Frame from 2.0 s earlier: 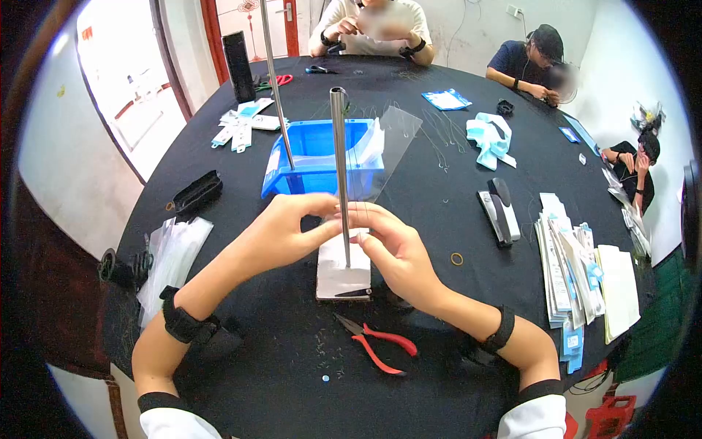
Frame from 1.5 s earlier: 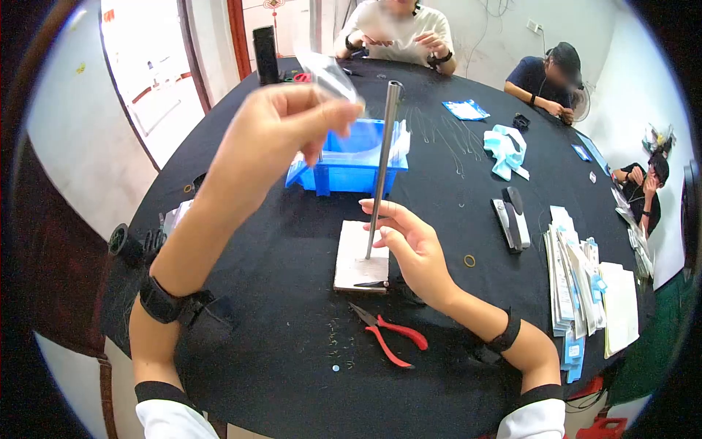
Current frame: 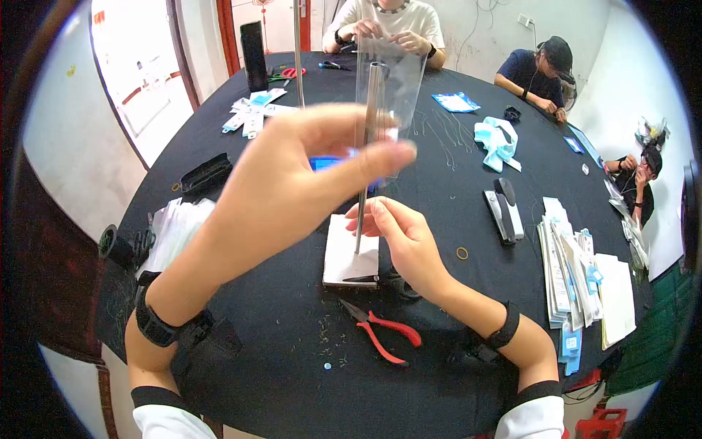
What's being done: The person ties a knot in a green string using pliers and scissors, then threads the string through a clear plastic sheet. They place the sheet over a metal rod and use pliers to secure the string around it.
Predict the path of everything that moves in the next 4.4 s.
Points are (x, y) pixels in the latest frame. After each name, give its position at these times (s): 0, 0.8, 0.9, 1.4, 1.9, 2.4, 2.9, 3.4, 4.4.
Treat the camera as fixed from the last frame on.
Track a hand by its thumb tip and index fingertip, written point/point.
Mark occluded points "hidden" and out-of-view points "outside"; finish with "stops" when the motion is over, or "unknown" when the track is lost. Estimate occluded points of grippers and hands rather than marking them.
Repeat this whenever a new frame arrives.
clear plastic sleeve: (387, 97) (377, 117) (377, 117) (370, 123) (369, 123) (380, 127) (382, 149) (385, 148) (375, 145)
thin green string with hook: hidden hidden hidden hidden hidden hidden hidden (399, 144) (404, 160)
left hand: (391, 153)/(391, 136) (380, 180)/(384, 173) (384, 179)/(388, 174) (385, 204)/(387, 190) (380, 201)/(384, 201) (379, 215)/(384, 211) (379, 227)/(382, 224) (382, 224)/(386, 226) (384, 223)/(387, 225)
right hand: (372, 205)/(352, 216) (369, 211)/(350, 222) (369, 212)/(350, 222) (374, 214)/(353, 224) (373, 231)/(362, 235) (409, 215)/(410, 201) (417, 86)/(417, 54) (395, 72)/(386, 62) (403, 75)/(398, 76)

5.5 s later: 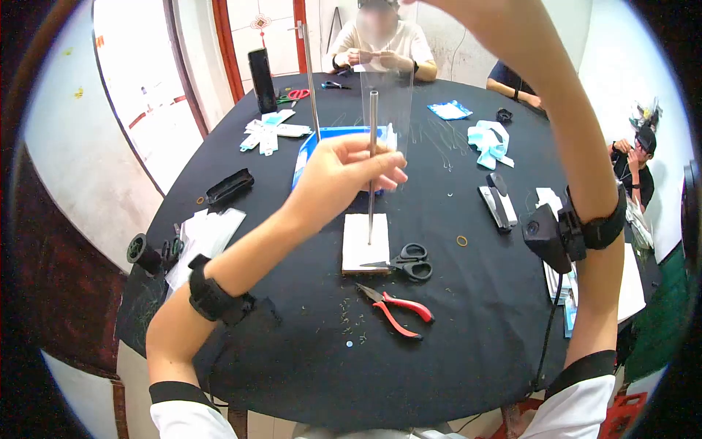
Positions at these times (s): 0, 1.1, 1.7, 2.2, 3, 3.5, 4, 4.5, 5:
clear plastic sleeve: (386, 115) (244, 231) (186, 255) hidden hidden hidden hidden hidden hidden
thin green string with hook: (401, 55) hidden hidden hidden hidden (365, 285) (357, 270) (355, 275) (363, 287)
left hand: (397, 156)/(399, 164) (238, 227)/(258, 246) (181, 274)/(179, 275) (200, 269)/(195, 246) (301, 274)/(313, 242) (357, 287)/(361, 291) (346, 272)/(353, 278) (344, 283)/(347, 294) (346, 287)/(356, 288)
right hand: outside (284, 302)/(271, 311) (412, 217)/(421, 213) (456, 169)/(458, 174) (453, 162)/(456, 163) (372, 279)/(369, 282) (364, 266)/(356, 276) (369, 279)/(373, 278) (380, 293)/(374, 282)

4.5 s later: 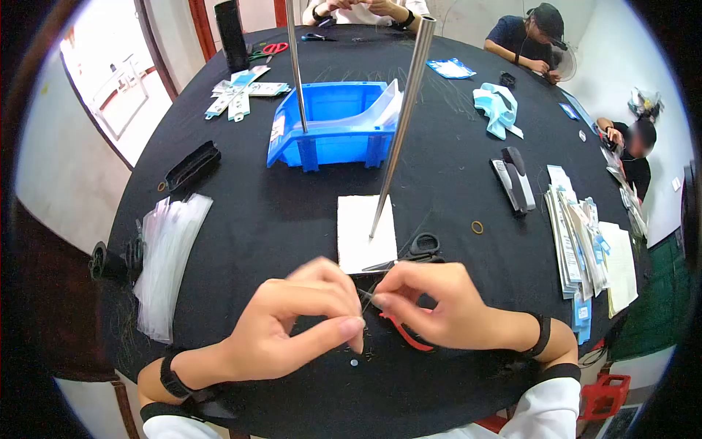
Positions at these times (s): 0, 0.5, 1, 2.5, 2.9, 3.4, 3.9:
thin green string with hook: (365, 304) (376, 317) (371, 314) (339, 283) (315, 262) (341, 278) (351, 294)
left hand: (355, 330)/(359, 338) (354, 320)/(366, 317) (358, 323)/(370, 319) (324, 289)/(343, 296) (295, 268)/(317, 280) (322, 281)/(340, 289) (342, 305)/(350, 298)
right hand: (382, 303)/(386, 299) (397, 322)/(393, 314) (395, 315)/(386, 301) (408, 342)/(424, 310) (411, 337)/(417, 322) (405, 334)/(377, 322) (401, 343)/(391, 337)

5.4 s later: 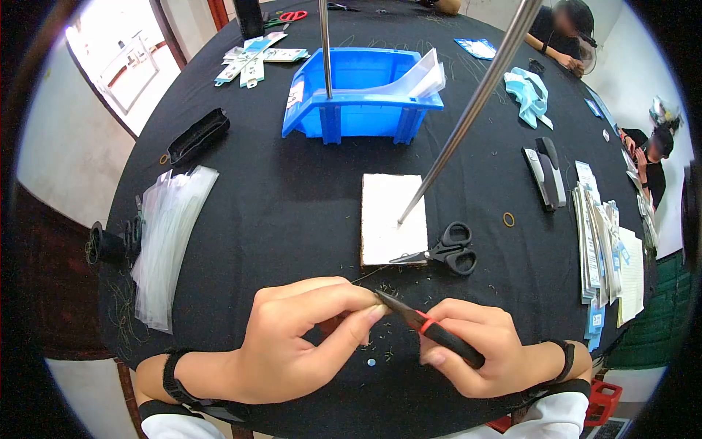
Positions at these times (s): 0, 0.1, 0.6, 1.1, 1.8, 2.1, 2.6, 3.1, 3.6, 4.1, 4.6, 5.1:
thin green string with hook: (381, 300) (381, 302) (380, 296) (387, 300) (381, 297) (381, 297) (377, 295) (372, 292) (364, 289) (366, 289) (365, 286) (364, 277)
red-handled pliers: (430, 328) (430, 328) (430, 322) (435, 316) (435, 318) (438, 318) (433, 317) (430, 313) (423, 325) (421, 327) (420, 325) (428, 315)
left hand: (371, 312)/(381, 305) (372, 317)/(380, 309) (371, 311)/(378, 303) (372, 314)/(375, 308) (369, 305)/(382, 310) (371, 313)/(383, 305) (365, 300)/(379, 323) (361, 302)/(365, 305) (363, 316)/(358, 299) (363, 311)/(359, 295) (359, 309)/(357, 292) (347, 296)/(355, 288)
right hand: (421, 359)/(421, 340) (421, 354)/(423, 334) (431, 347)/(422, 342) (431, 346)/(421, 334) (431, 348)/(425, 332) (433, 349)/(432, 334) (432, 350)/(418, 329) (421, 348)/(422, 320) (414, 358)/(422, 335) (413, 356)/(423, 341) (418, 355)/(415, 339) (427, 343)/(417, 327)

